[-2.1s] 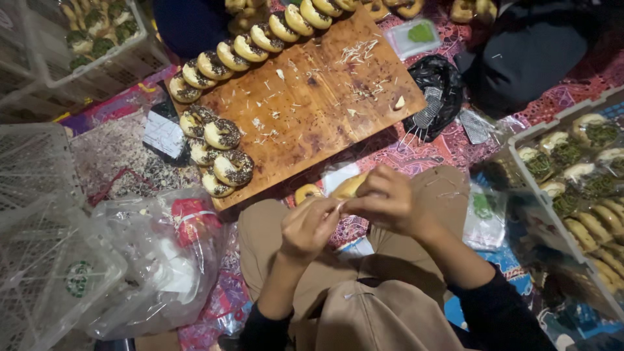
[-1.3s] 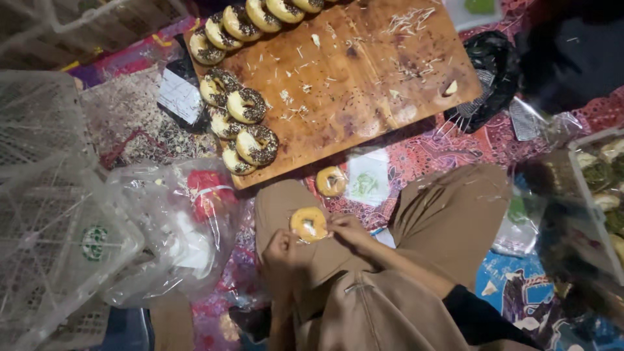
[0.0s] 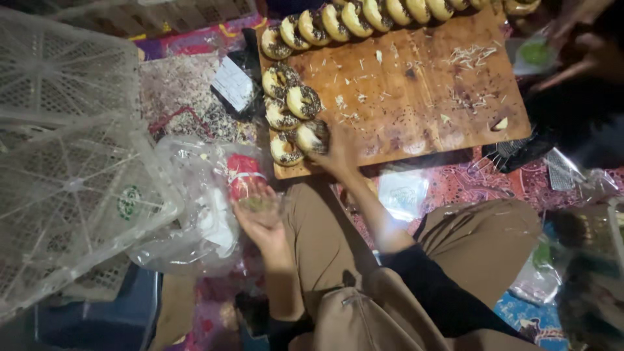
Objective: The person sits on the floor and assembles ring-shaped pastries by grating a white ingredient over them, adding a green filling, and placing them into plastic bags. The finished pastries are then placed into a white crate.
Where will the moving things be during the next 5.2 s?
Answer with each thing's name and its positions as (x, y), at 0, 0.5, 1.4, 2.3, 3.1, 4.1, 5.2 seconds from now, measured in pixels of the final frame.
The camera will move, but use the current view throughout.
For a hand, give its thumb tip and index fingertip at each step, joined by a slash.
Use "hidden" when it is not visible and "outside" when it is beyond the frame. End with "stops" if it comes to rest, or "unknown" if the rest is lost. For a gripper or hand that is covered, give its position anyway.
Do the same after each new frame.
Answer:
ring pastry with chocolate sprinkles: (312, 137) (350, 143) (345, 182) (383, 225) (350, 208) (359, 194) (359, 194)
ring pastry with chocolate sprinkles: (286, 149) (286, 149) (286, 149) (286, 149) (286, 149) (286, 149) (337, 158)
clear plastic bag with green logo: (257, 204) (284, 188) (354, 186) (386, 227) (350, 208) (359, 194) (359, 194)
clear plastic bag with green logo: hidden hidden hidden (411, 199) (390, 192) (262, 205) (273, 198)
left hand: (231, 204)/(240, 192) (257, 187)/(271, 173) (343, 185)/(350, 173) (382, 217)/(381, 213) (334, 212)/(328, 214) (244, 193)/(256, 190) (250, 201)/(265, 186)
right hand: (312, 156)/(335, 115) (339, 162)/(376, 120) (383, 196)/(410, 162) (423, 206)/(418, 190) (395, 194)/(397, 181) (289, 186)/(300, 157) (330, 173)/(370, 130)

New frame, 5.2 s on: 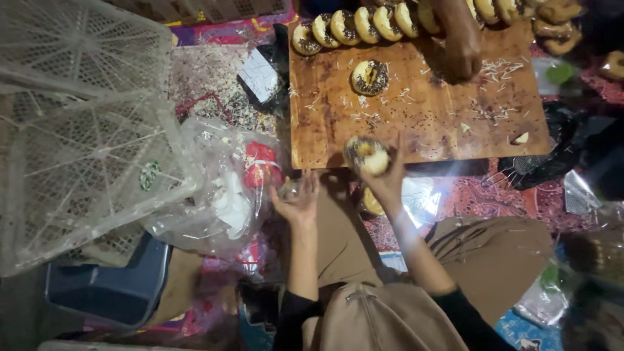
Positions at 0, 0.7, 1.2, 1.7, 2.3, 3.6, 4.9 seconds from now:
ring pastry with chocolate sprinkles: (367, 155) (352, 185) (398, 234) (426, 230) (378, 215) (390, 199) outside
clear plastic bag with green logo: (293, 189) (350, 183) (399, 226) (428, 228) (382, 212) (391, 199) outside
left hand: (273, 187)/(288, 177) (341, 190)/(351, 169) (376, 212)/(380, 202) (409, 229)/(410, 222) (354, 185)/(352, 184) (382, 201)/(372, 188) (401, 223)/(405, 185)
right hand: (357, 169)/(402, 131) (373, 206)/(404, 170) (400, 230)/(391, 207) (414, 235)/(418, 225) (394, 211)/(393, 197) (383, 201)/(388, 193) outside

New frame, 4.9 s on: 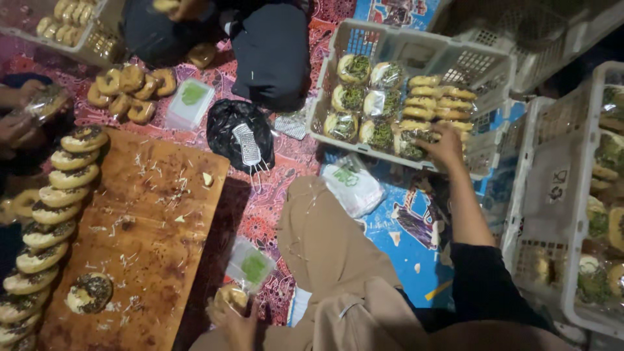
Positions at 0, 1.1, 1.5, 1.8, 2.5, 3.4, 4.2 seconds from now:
ring pastry with chocolate sprinkles: (413, 139) (417, 120) (423, 111) (423, 111) (423, 111) hidden hidden
bagged ring pastry: (232, 297) (231, 295) (308, 247) (336, 216) (452, 80) hidden hidden
clear plastic bag with green logo: (413, 139) (417, 120) (423, 111) (423, 111) (423, 111) hidden hidden
left hand: (257, 300)/(218, 288) (251, 293)/(207, 280) (305, 263)/(300, 241) (317, 217)/(334, 211) (197, 312)/(211, 303) outside (245, 350)/(237, 344)
right hand: (416, 142)/(428, 129) (429, 111)/(431, 97) (342, 260)/(313, 200) (345, 237)/(324, 192) (450, 107)/(458, 69) (253, 266)/(246, 263) (231, 245)/(231, 233)

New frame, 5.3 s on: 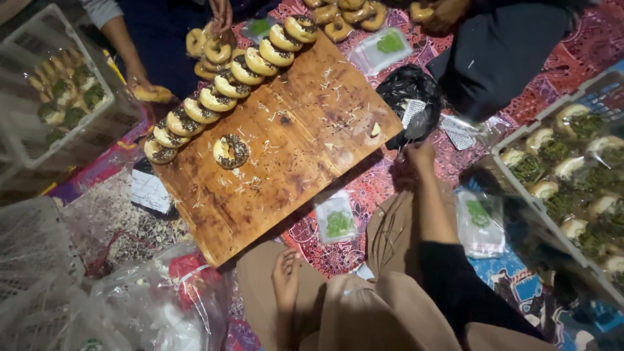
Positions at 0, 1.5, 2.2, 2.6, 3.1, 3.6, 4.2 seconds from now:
ring pastry with chocolate sprinkles: (231, 151) (231, 151) (287, 177) stops
small metal hand grater: (412, 114) (211, 203) (260, 210) (292, 183) (305, 168) (309, 164) (303, 161)
small piece of white cheese: (375, 130) hidden hidden (323, 179) (303, 165) (300, 160) (296, 153)
left hand: (301, 256)/(298, 250) (215, 234)/(226, 240) (254, 251)/(268, 259) (285, 219)/(299, 227) (299, 199)/(311, 208) (303, 192)/(313, 202) (299, 190)/(309, 200)
right hand: (406, 146)/(408, 148) (243, 146)/(245, 130) (300, 183)/(297, 154) (325, 190)/(322, 174) (305, 172)/(298, 162) (297, 171)/(293, 166) (301, 160)/(294, 152)

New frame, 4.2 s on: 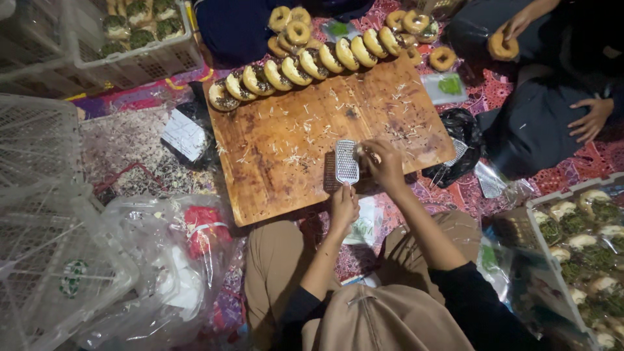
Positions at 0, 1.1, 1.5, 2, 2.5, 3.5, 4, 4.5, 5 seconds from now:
ring pastry with chocolate sprinkles: (365, 158) (365, 158) (365, 158) (365, 158) (365, 158) (361, 167) (347, 158) (344, 219) (336, 217)
small metal hand grater: (346, 162) (345, 171) (327, 195) (307, 187) (300, 180) stops
small piece of white cheese: (360, 149) hidden hidden (392, 165) (386, 158) stops
clear plastic bag with green logo: hidden hidden (359, 228) (359, 228) (355, 226) (263, 220) (263, 230) (286, 205) (329, 214)
left hand: (346, 184)/(353, 197) (349, 190)/(353, 204) (320, 222)/(336, 228) (308, 206)/(316, 216) (306, 214)/(287, 204) (255, 209)/(262, 204) (247, 227)/(256, 219) (263, 206)/(279, 189) (298, 206)/(302, 185)
right hand: (363, 157)/(361, 147) (355, 161)/(352, 158) (362, 152)/(362, 145) (394, 161)/(396, 156) (362, 221)/(364, 209) (335, 189)/(362, 167) (345, 179)/(378, 146) (338, 233)/(376, 181) (334, 234)/(366, 184)

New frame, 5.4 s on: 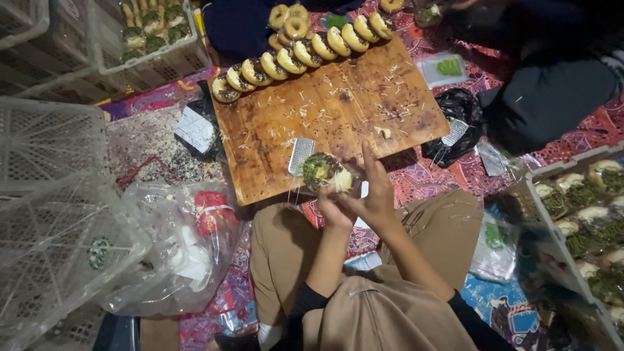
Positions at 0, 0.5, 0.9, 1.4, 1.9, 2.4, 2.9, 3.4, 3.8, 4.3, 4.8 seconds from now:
ring pastry with chocolate sprinkles: (326, 174) (315, 177) (350, 212) (359, 195) (328, 224) (306, 258) (330, 215) stops
small metal hand grater: (301, 156) (301, 156) (301, 156) (301, 156) (301, 156) (301, 156) (301, 156) (301, 156) (304, 161) (299, 160) (266, 193)
pair of sprinkled ring pastries: (373, 27) (373, 27) (373, 27) (373, 27) (373, 27) (373, 27) (373, 27) (373, 27) (371, 23) (369, 68) (318, 128)
clear plastic bag with green logo: (323, 174) (315, 177) (348, 204) (354, 197) (328, 222) (306, 258) (330, 215) stops
left hand: (328, 188)/(333, 159) (328, 185)/(336, 177) (337, 197)/(338, 193) (349, 210)/(345, 203) (313, 190)/(316, 190) (299, 264)/(297, 266) (331, 211)/(327, 202) (306, 197)/(289, 199) (301, 203)/(292, 206) (301, 195)/(295, 198) (267, 233)/(263, 230)
right hand: (337, 197)/(369, 145) (348, 189)/(361, 151) (356, 202)/(345, 169) (361, 212)/(358, 204) (374, 204)/(364, 168) (336, 236)/(336, 240) (357, 196)/(356, 184) (377, 48)/(399, 38) (359, 22)/(399, 6) (359, 80)/(378, 61) (315, 142)/(344, 105)

